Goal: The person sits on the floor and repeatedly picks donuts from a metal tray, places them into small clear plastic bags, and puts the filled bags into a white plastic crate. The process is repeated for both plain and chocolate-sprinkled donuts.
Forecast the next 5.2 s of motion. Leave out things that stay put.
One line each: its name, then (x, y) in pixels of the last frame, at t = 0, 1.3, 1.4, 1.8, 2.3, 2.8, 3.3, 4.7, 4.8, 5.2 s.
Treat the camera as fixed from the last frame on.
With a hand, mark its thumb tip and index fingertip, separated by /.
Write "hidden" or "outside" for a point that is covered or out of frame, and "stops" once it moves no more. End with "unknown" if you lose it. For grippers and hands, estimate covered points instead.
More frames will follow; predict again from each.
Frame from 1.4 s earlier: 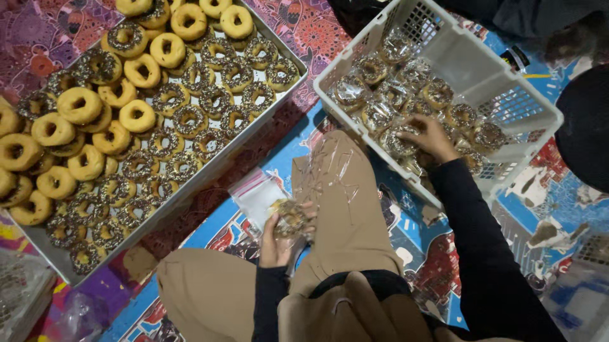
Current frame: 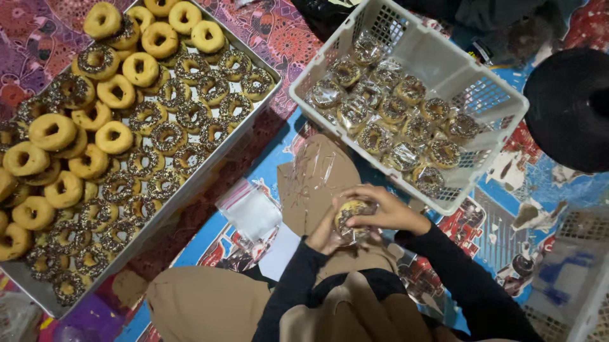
chocolate-sprinkled donut: hidden hidden hidden hidden hidden (186, 50) (188, 135) (168, 298) (165, 307) outside
small clear plastic bag: hidden (235, 229) (241, 222) (246, 225) (234, 206) (198, 232) (188, 228) (181, 306) (173, 317) outside
left hand: (336, 200)/(364, 201) (214, 301)/(223, 280) (209, 317)/(217, 295) (246, 211)/(242, 210) (241, 200)/(235, 198) (182, 234)/(190, 230) (170, 239)/(179, 220) (206, 301)/(190, 296) (199, 312)/(182, 315) outside
right hand: (352, 226)/(342, 195) (243, 211)/(237, 206) (247, 211)/(247, 209) (265, 219)/(252, 221) (279, 180)/(261, 164) (191, 56)/(170, 38) (207, 142)/(193, 95) (221, 279)/(203, 272) (223, 289)/(204, 284) (229, 232)/(198, 229)

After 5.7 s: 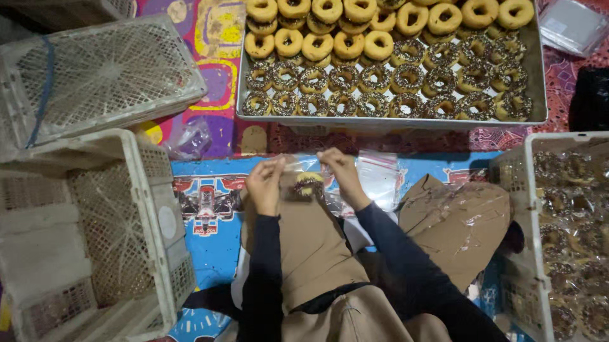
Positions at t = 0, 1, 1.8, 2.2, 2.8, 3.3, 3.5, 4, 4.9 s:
chocolate-sprinkled donut: (306, 185) (337, 164) stops
chocolate-sprinkled donut: (378, 46) (378, 46) (379, 47) (374, 159) (360, 149) (376, 172) (400, 223) (388, 192) (293, 159)
small clear plastic bag: (304, 177) (337, 164) stops
small clear plastic bag: hidden (408, 186) (302, 157) (334, 145) (359, 152) (383, 179) (404, 218) (394, 198) (293, 163)
left hand: (280, 161)/(280, 164) (409, 196)/(418, 184) (284, 152)/(290, 141) (314, 136)/(325, 125) (345, 150)/(338, 120) (340, 155)/(341, 131) (390, 184)/(391, 178) (383, 205)/(387, 194) (279, 173)/(274, 175)
right hand: (322, 159)/(321, 167) (406, 197)/(403, 177) (372, 52)/(381, 23) (375, 173)/(417, 133) (366, 168)/(409, 126) (385, 191)/(375, 148) (421, 190)/(419, 148) (398, 206)/(401, 196) (318, 166)/(317, 166)

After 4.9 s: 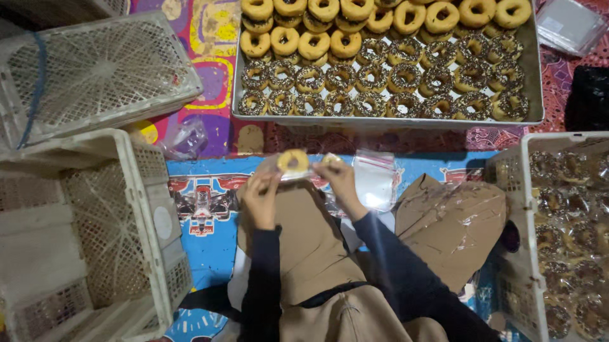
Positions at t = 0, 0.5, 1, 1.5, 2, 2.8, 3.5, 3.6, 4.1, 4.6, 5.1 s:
chocolate-sprinkled donut: (331, 161) (331, 161) (341, 171) (345, 181) outside (551, 338) (549, 330) (562, 334) (579, 311) hidden hidden
chocolate-sprinkled donut: (293, 162) (380, 216) outside outside hidden hidden hidden hidden hidden hidden hidden
small clear plastic bag: (331, 161) (331, 161) (341, 171) (343, 186) outside (551, 338) (549, 330) (562, 334) (579, 311) hidden hidden
small clear plastic bag: (293, 166) (379, 215) outside outside hidden hidden hidden hidden hidden hidden hidden
left hand: (279, 176)/(274, 178) (344, 199)/(341, 190) (335, 181)/(347, 157) (344, 179)/(347, 175) (455, 246)/(461, 257) (327, 176)/(338, 179) (304, 180)/(317, 181) (301, 182)/(314, 183) (288, 190)/(302, 190) (290, 203)/(303, 200) (351, 199)/(349, 192)
right hand: (318, 170)/(316, 169) (377, 226)/(374, 207) outside outside outside outside (541, 338)/(556, 330) (553, 335)/(571, 330) (552, 297)/(598, 297) (414, 208)/(415, 191) (378, 195)/(378, 194)

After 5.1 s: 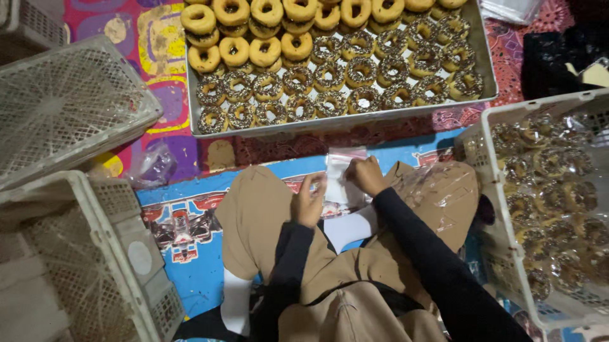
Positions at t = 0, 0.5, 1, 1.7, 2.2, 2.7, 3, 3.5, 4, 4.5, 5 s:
chocolate-sprinkled donut: (364, 102) (364, 102) (364, 102) (364, 102) (361, 95) (363, 81) (325, 167) (319, 163) (360, 175) (314, 185) (314, 188)
small clear plastic bag: (343, 179) (360, 183) (357, 180) (302, 166) (271, 185) (284, 166) (302, 160) (317, 169) (353, 182) (318, 194) (317, 197)
left hand: (322, 187)/(320, 181) (367, 178)/(365, 177) (357, 161)/(340, 142) (281, 143)/(288, 143) (249, 176)/(258, 170) (258, 157)/(270, 150) (277, 152)/(288, 139) (314, 168)/(299, 141) (341, 196)/(336, 187) (311, 217)/(316, 202) (312, 218)/(309, 203)
right hand: (350, 178)/(350, 177) (374, 193)/(364, 186) (381, 188)/(370, 180) (350, 141)/(348, 135) (384, 104)/(363, 75) (369, 108)/(359, 48) (326, 196)/(351, 135) (328, 175)/(336, 140) (376, 181)/(366, 164) (340, 215)/(334, 214) (327, 215)/(327, 204)

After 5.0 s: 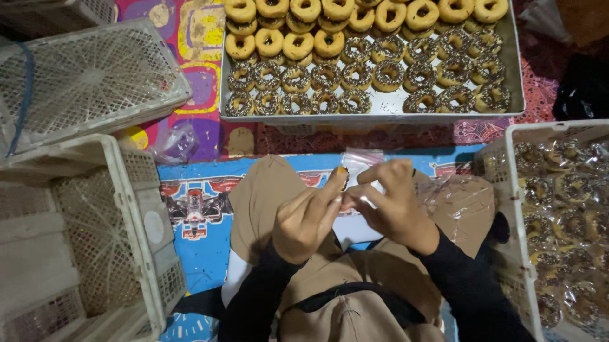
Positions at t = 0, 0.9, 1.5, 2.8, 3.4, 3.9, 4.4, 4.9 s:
chocolate-sprinkled donut: (341, 177) (286, 168) (323, 168) stops
chocolate-sprinkled donut: (420, 77) (420, 77) (420, 77) (420, 77) (420, 64) (411, 92) (336, 151) (382, 216)
small clear plastic bag: (343, 185) (286, 170) (323, 168) stops
small clear plastic bag: hidden hidden (363, 176) (394, 177) (320, 161) (324, 148) (335, 154) (381, 208)
left hand: (337, 202)/(337, 186) (271, 168)/(268, 169) (321, 157)/(311, 151) (400, 181)/(395, 163) (303, 149)/(307, 146) (293, 140)/(309, 135) (323, 156)/(311, 118) (383, 182)/(377, 173)
right hand: (351, 203)/(353, 192) (312, 164)/(311, 171) (370, 180)/(368, 176) (401, 174)/(412, 146) (408, 77)/(439, 48) (414, 99)/(441, 71) (353, 174)/(366, 134) (397, 190)/(399, 152)

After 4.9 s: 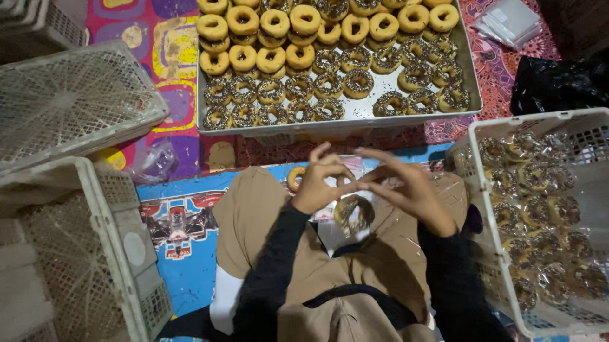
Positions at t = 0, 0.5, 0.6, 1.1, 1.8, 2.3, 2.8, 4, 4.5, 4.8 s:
chocolate-sprinkled donut: (298, 179) (298, 179) (298, 179) (298, 179) (298, 179) (315, 178) (309, 175) (573, 260) hidden hidden
chocolate-sprinkled donut: (353, 215) (356, 201) (338, 183) (287, 204) (311, 209) (604, 189) (558, 222) hidden hidden hidden
small clear plastic bag: (298, 179) (298, 179) (298, 179) (298, 179) (298, 179) (315, 178) (309, 175) (573, 260) hidden hidden
small clear plastic bag: (353, 208) (354, 199) (342, 189) (285, 195) (309, 208) (605, 188) (559, 222) hidden hidden hidden
left hand: (354, 183)/(348, 175) (348, 195)/(350, 183) (340, 200)/(344, 190) (260, 171)/(259, 173) (291, 203)/(285, 202) (316, 201)/(318, 169) (310, 181)/(305, 159) (307, 173)/(321, 178) (264, 197)/(278, 195) (242, 211)/(255, 205)
right hand: (366, 189)/(364, 153) (356, 201)/(360, 193) (352, 201)/(355, 194) (295, 181)/(297, 172) (326, 217)/(315, 200) (602, 186)/outside (565, 221)/(568, 219) (567, 257)/(586, 261) (355, 179)/(355, 171) (347, 179)/(348, 176)

